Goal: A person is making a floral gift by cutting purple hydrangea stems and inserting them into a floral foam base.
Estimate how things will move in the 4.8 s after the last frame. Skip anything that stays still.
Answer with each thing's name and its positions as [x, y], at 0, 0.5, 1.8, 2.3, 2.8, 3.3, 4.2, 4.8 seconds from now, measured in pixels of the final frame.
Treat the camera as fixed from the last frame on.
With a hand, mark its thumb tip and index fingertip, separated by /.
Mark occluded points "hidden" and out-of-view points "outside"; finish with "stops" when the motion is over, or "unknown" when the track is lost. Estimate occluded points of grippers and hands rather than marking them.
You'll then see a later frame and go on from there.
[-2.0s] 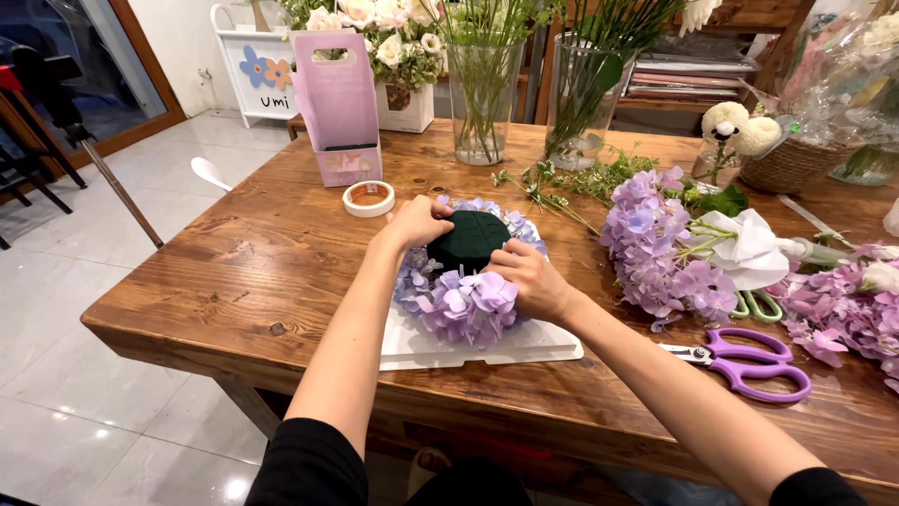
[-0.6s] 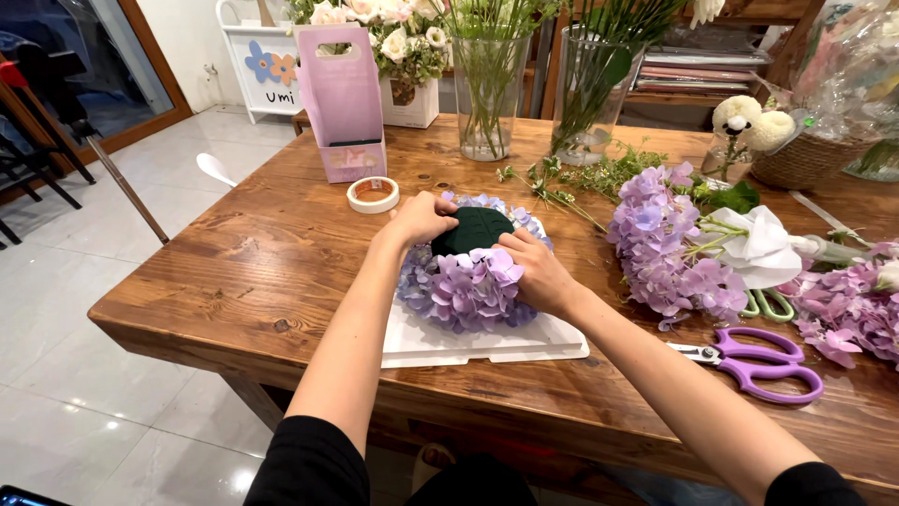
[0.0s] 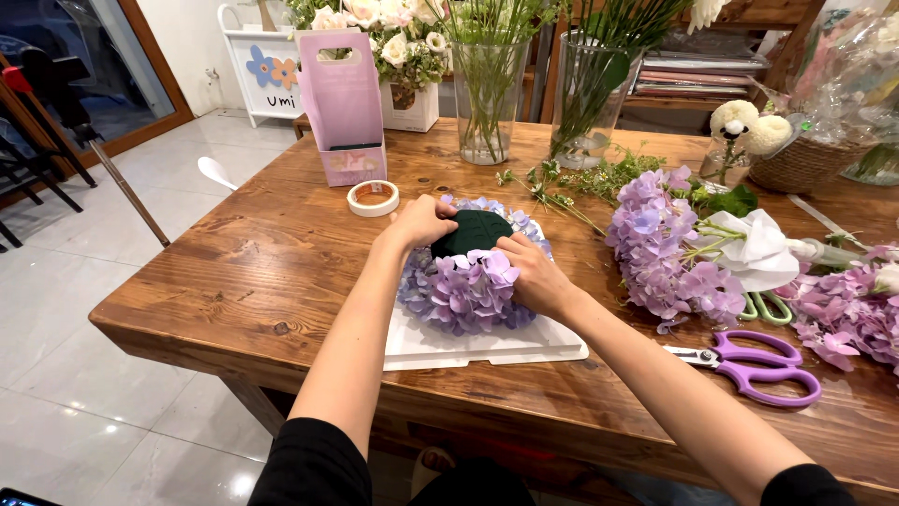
purple-handled scissors: [744, 364] [744, 364] [744, 364] [744, 364] [734, 363] [744, 394] [704, 398] [837, 349]
left hand: [456, 223]/[458, 212] [457, 224]/[460, 211] [493, 231]/[485, 242] [501, 187]/[501, 203] [668, 210]/[648, 227] [698, 223]/[704, 228] [671, 240]/[660, 235] [671, 245]/[672, 246]
right hand: [486, 270]/[504, 278] [487, 273]/[507, 278] [511, 314]/[503, 272] [603, 295]/[599, 289] [767, 372]/[749, 350] [804, 374]/[746, 327] [671, 381]/[707, 349] [817, 347]/[794, 359]

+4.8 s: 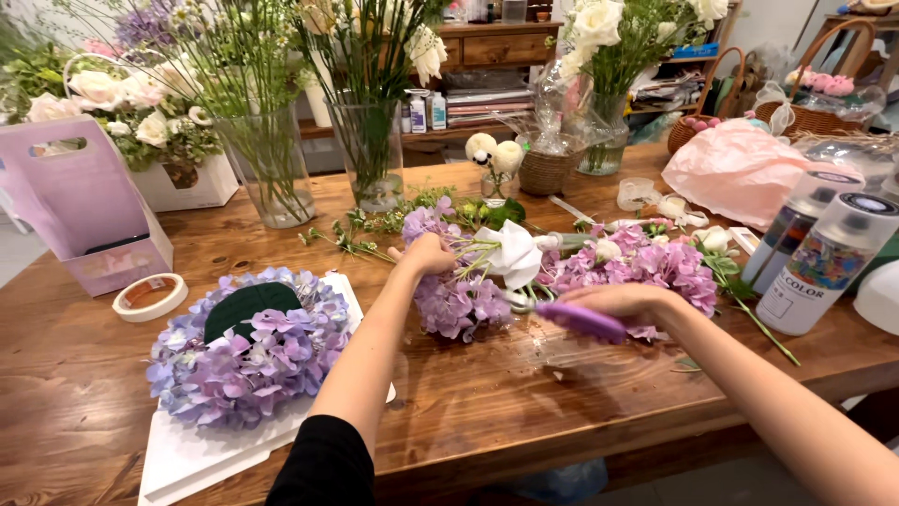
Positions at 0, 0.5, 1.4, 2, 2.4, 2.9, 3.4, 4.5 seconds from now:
purple-handled scissors: [573, 316] [514, 290] [519, 295] [478, 372] [475, 385] stops
purple hydrangea sprig: hidden [423, 229] [425, 239] [422, 243] [411, 251] [371, 248] [315, 304] [202, 327]
left hand: [455, 263]/[459, 263] [451, 259]/[457, 259] [431, 230]/[433, 230] [428, 229]/[429, 229] [408, 229]/[410, 227] [384, 199]/[387, 200] [333, 266]/[328, 250] [200, 273]/[206, 290]
right hand: [558, 320]/[552, 334] [491, 286]/[502, 294] [494, 288]/[506, 294] [483, 388]/[466, 358] [457, 274]/[449, 268] [469, 277]/[461, 260] [327, 274]/[300, 256] [216, 309]/[222, 280]

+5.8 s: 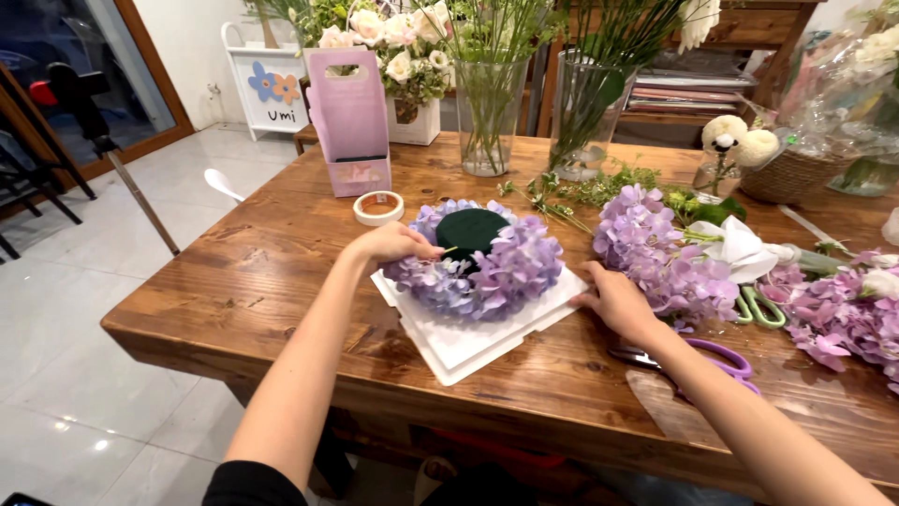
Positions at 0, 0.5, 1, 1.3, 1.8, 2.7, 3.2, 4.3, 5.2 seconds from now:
purple hydrangea sprig: [419, 267] [452, 288] [461, 286] [470, 286] [467, 286] [476, 285] [477, 283] [474, 284] [510, 308]
left hand: [445, 257]/[440, 256] [463, 257]/[448, 256] [476, 266]/[456, 245] [469, 257]/[467, 255] [457, 197]/[456, 214] [464, 220]/[463, 226] stops
right hand: [568, 306]/[576, 268] [481, 271]/[473, 268] [481, 260]/[468, 275] [480, 261]/[470, 273] [480, 262]/[482, 276] [476, 265]/[481, 273] [474, 261]/[482, 270] [478, 267]/[487, 273] [508, 247]/[505, 282]

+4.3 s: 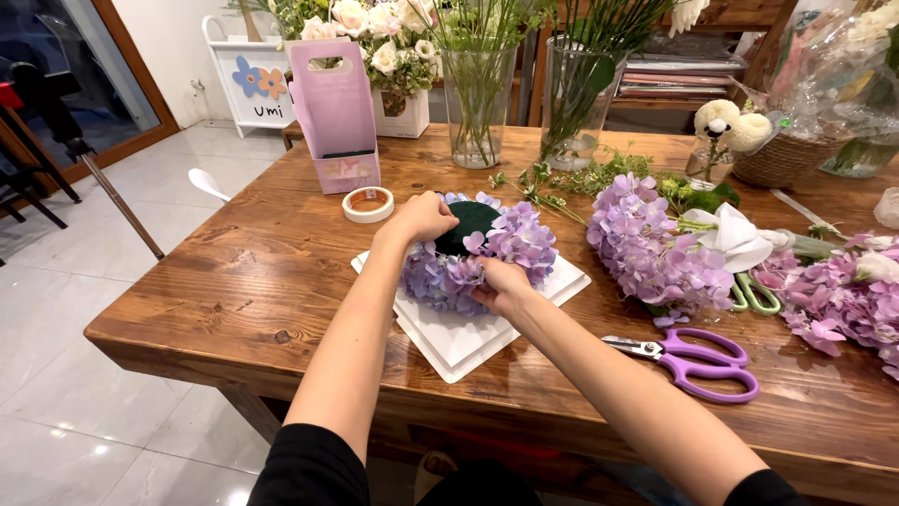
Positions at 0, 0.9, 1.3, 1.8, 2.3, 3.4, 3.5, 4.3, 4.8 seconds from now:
floral foam base with hydrangeas on white tray: [469, 257] [466, 255] [463, 257] [467, 259] [458, 268] [444, 275] [445, 273] stops
purple hydrangea sprig: [464, 277] [497, 303] stops
left hand: [455, 222]/[459, 223] [456, 217]/[452, 223] [431, 203]/[431, 206] [411, 190]/[419, 197] [415, 182]/[419, 183] [336, 232]/[341, 261] [340, 232]/[343, 260] [351, 231]/[342, 268] [362, 187]/[361, 201]
right hand: [471, 259]/[480, 265] [499, 237]/[498, 273] [506, 250]/[502, 248] [577, 253]/[576, 253] [576, 272]/[569, 285] [539, 285]/[540, 286] [538, 285]/[538, 283] [523, 300]/[524, 304] [551, 302]/[546, 298]

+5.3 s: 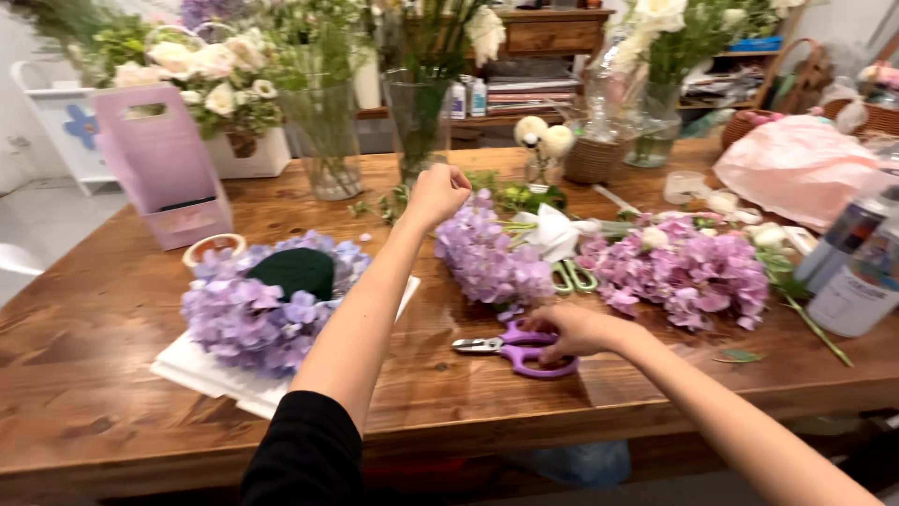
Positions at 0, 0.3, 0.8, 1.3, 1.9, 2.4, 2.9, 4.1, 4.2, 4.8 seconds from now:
purple-handled scissors: [523, 349] [524, 336] [580, 250] [544, 246] [543, 249] [552, 252] [556, 251] [486, 355] [472, 355] [435, 364]
pinkish-purple hydrangea sprig: hidden hidden hidden hidden [467, 208] [476, 207] [477, 207] [399, 256] [382, 266] [359, 296]
left hand: [465, 193]/[471, 190] [500, 217]/[506, 214] [478, 208]/[485, 212] [485, 225]/[484, 228] [496, 233]/[492, 229] [500, 236]/[495, 237] [498, 237]/[494, 238] [388, 217]/[384, 218] [376, 226]/[370, 231] [336, 262]/[333, 261]
right hand: [547, 361]/[526, 330] [546, 358]/[514, 327] [564, 266]/[553, 255] [529, 235]/[523, 258] [530, 227]/[521, 265] [534, 234]/[531, 269] [532, 242]/[539, 268] [489, 354]/[469, 334] [479, 348]/[458, 325] [345, 268]/[345, 277]

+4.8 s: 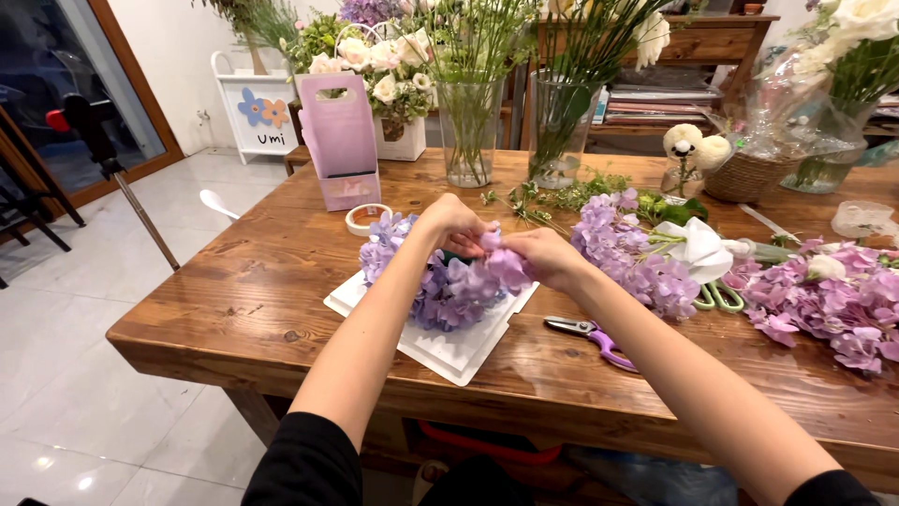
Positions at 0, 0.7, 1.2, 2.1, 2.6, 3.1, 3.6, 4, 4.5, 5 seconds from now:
pinkish-purple hydrangea sprig: [500, 267] [520, 274] [508, 277] [485, 279] [484, 282] [481, 282] [473, 280] stops
left hand: [484, 233]/[480, 233] [449, 256]/[457, 263] [447, 278]/[455, 264] [411, 186]/[416, 182] [390, 218]/[391, 214] [413, 217]/[416, 212] [426, 220]/[432, 219] stops
right hand: [494, 239]/[491, 247] [494, 249]/[504, 257] [474, 263]/[473, 270] [465, 271]/[470, 278] [474, 272]/[477, 279] [473, 273]/[478, 278] [460, 276]/[467, 279] stops

